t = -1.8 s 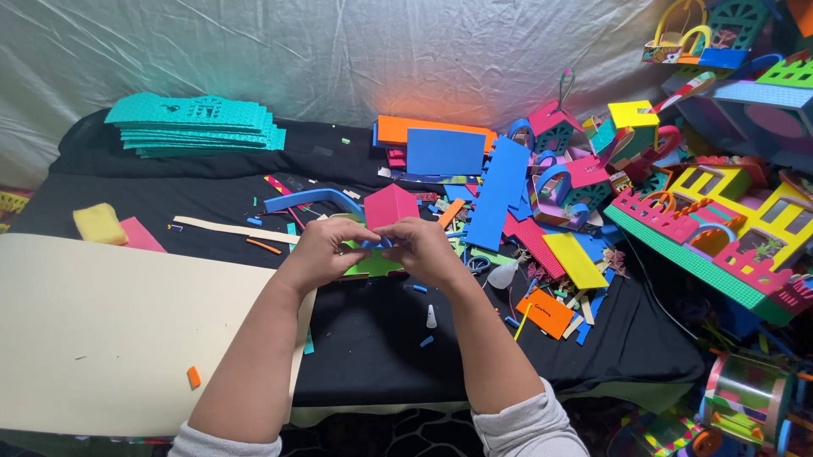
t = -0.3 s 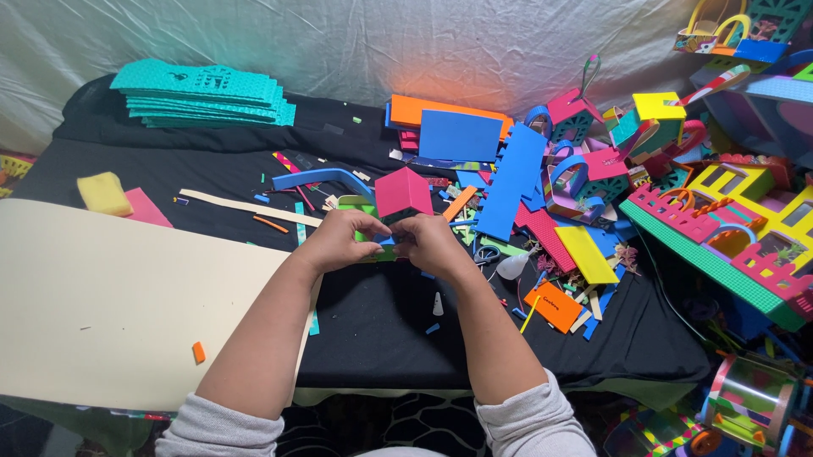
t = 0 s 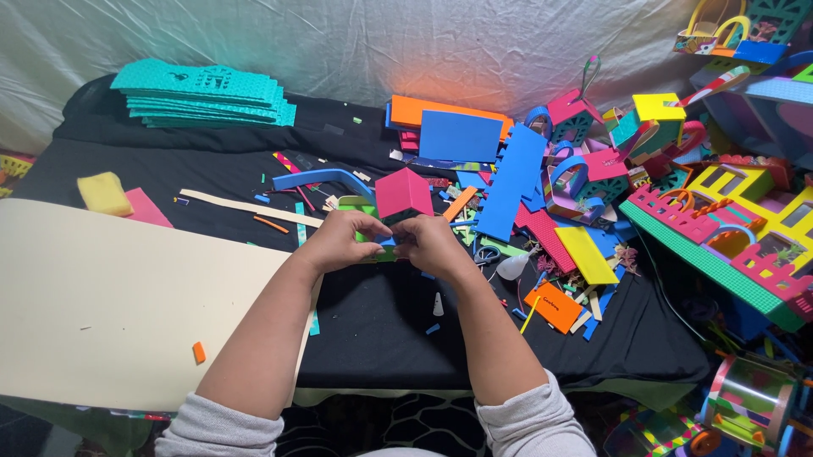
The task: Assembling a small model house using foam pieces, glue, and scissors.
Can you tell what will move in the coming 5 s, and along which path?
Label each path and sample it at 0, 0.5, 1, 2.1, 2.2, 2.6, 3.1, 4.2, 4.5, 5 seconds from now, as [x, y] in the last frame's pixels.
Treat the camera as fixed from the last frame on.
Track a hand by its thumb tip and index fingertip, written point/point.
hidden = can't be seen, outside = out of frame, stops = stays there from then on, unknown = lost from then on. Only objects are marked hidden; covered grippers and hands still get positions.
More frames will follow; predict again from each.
left hand: [383, 253]/[391, 234] [384, 252]/[392, 232] [382, 252]/[391, 235] [374, 264]/[390, 236] [374, 262]/[390, 236] [376, 260]/[389, 235] [373, 265]/[387, 238] [371, 260]/[390, 233] [372, 265]/[384, 234] [369, 262]/[372, 244]

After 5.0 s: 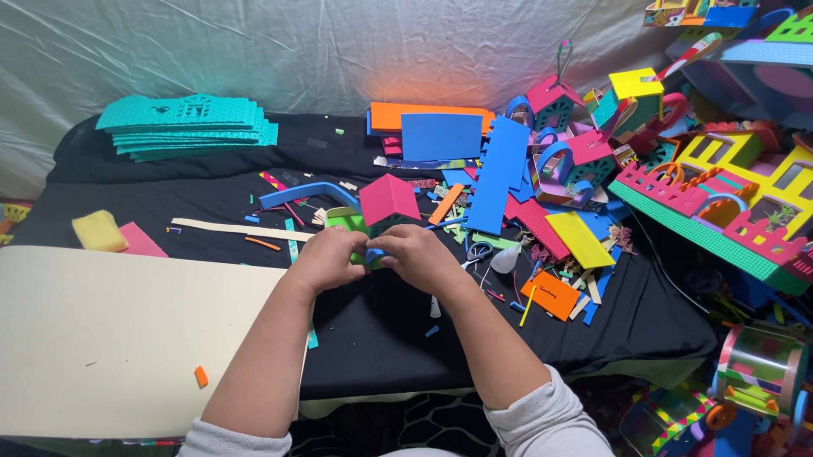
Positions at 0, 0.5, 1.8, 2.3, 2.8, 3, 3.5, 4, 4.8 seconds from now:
foam model house with pink roof and green base: [380, 220] [377, 223] [379, 226] [379, 227] [379, 227] [379, 229] [377, 228] [389, 205] [387, 230]
left hand: [361, 270]/[363, 251] [364, 269]/[365, 251] [371, 253]/[373, 237] [374, 275]/[371, 240] [367, 274]/[366, 242] [365, 275]/[361, 240] [342, 244]/[324, 259] [335, 198]/[327, 218] [356, 221]/[328, 199]
right hand: [383, 261]/[371, 244] [391, 258]/[376, 241] [400, 264]/[403, 261] [392, 266]/[399, 251] [395, 270]/[397, 253] [404, 267]/[402, 241] [404, 240]/[408, 238] [414, 218]/[420, 219] [421, 220]/[426, 213]

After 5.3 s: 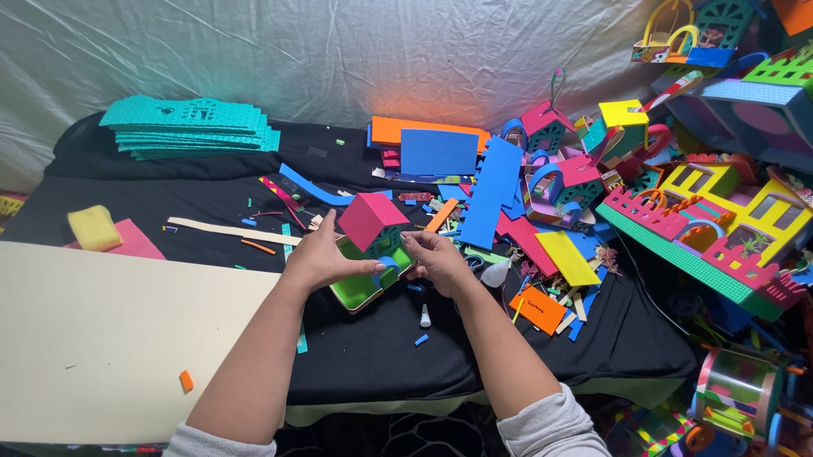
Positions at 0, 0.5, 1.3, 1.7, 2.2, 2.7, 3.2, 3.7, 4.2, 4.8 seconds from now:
foam model house with pink roof and green base: [372, 249] [372, 250] [372, 264] [361, 242] [358, 247] [357, 243] [368, 248] [362, 250] [356, 270] [356, 270]
dark-handled scissors: [466, 271] [466, 271] [466, 271] [469, 288] [465, 288] [475, 282] [476, 277] [476, 282] [475, 286] [500, 285]
left hand: [384, 268]/[332, 213] [360, 230]/[365, 233] [398, 242]/[399, 244] [373, 290]/[371, 296] [345, 300]/[338, 287] [314, 245]/[317, 256] [320, 275]/[335, 262] [320, 272]/[326, 254] [351, 305]/[388, 277] [435, 298]/[440, 277]
right hand: [402, 238]/[400, 235] [412, 228]/[405, 231] [457, 263]/[453, 258] [464, 310]/[457, 284] [467, 300]/[462, 270] [480, 283]/[478, 277] [479, 290]/[476, 251] [480, 306]/[474, 254] [473, 307]/[468, 256] [489, 290]/[489, 237]

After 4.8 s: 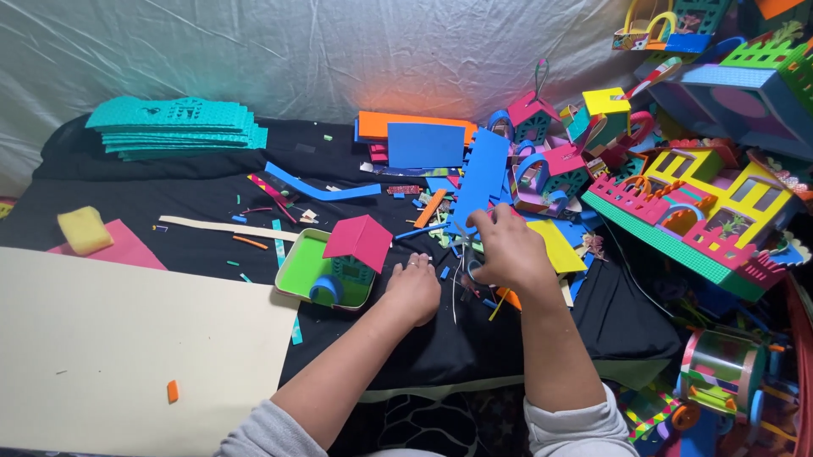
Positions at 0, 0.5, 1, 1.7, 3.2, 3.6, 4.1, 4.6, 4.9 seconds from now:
foam model house with pink roof and green base: [339, 264] [339, 264] [346, 252] [391, 232] [401, 232] stops
dark-handled scissors: [466, 265] [372, 305] [362, 306] [404, 278] [408, 272] [409, 273] [410, 277] [409, 274] [404, 273]
left hand: [424, 288]/[429, 268] [268, 303]/[258, 278] [301, 264]/[300, 258] [384, 266]/[367, 228] [387, 272]/[376, 249] [391, 273]/[378, 253] stops
right hand: [475, 278]/[474, 226] [376, 321]/[364, 294] [369, 305]/[359, 286] [384, 297]/[399, 252] [419, 280]/[417, 267] [412, 283]/[416, 270] [399, 296]/[419, 275] [410, 288]/[421, 271] [420, 281]/[422, 274]

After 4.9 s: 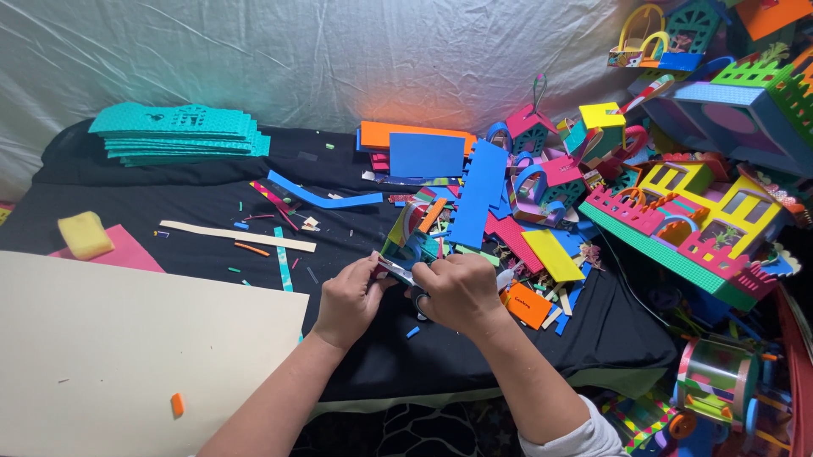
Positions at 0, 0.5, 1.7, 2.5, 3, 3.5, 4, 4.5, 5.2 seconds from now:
foam model house with pink roof and green base: [406, 240] [405, 241] [398, 239] [389, 235] [390, 234] [378, 235] [370, 234] [370, 238] [367, 244]
dark-handled scissors: [408, 279] [409, 284] [425, 284] [392, 279] stops
left hand: [392, 280]/[380, 264] [390, 277]/[380, 265] [386, 269]/[368, 260] [368, 281]/[376, 278] [364, 273]/[364, 278] [370, 277]/[372, 277] [377, 272]/[382, 274] [380, 286]/[381, 285] [378, 286]/[376, 292]
right hand: [423, 288]/[426, 281] [397, 298]/[419, 280] [397, 278]/[408, 260] [380, 285]/[396, 267] [381, 284]/[396, 265] [383, 282]/[397, 267] [385, 281]/[397, 265] [378, 281]/[397, 255] [382, 287]/[394, 262]

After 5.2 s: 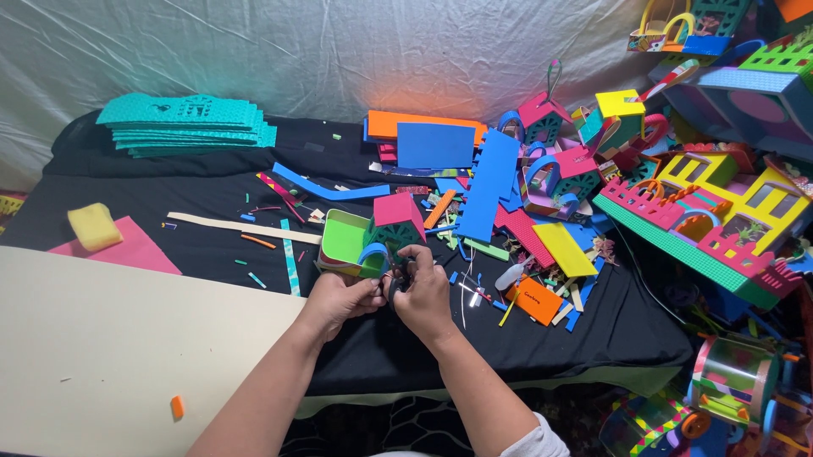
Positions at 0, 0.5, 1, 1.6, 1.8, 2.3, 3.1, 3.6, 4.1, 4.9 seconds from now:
foam model house with pink roof and green base: [372, 237] [375, 237] [377, 233] [376, 242] [374, 243] [374, 242] [372, 226] [376, 214] stops
dark-handled scissors: [398, 275] [403, 273] [407, 270] [404, 277] [398, 279] [453, 270] [423, 278] [410, 269] stops
left hand: [384, 281]/[381, 286] [387, 283]/[388, 286] [373, 292]/[374, 291] [354, 291]/[342, 238] [366, 293]/[358, 264] [354, 290]/[352, 272] [360, 248]/[368, 215] [369, 246]/[372, 244] [381, 240]/[388, 223] [383, 229]/[381, 235]
right hand: [388, 282]/[400, 256] [390, 280]/[403, 257] [392, 276]/[406, 252] [402, 286]/[408, 257] [403, 289]/[401, 258] [462, 295]/[464, 276] [405, 291]/[421, 272] [397, 287]/[410, 268] [417, 281]/[417, 263] [416, 284]/[415, 263]

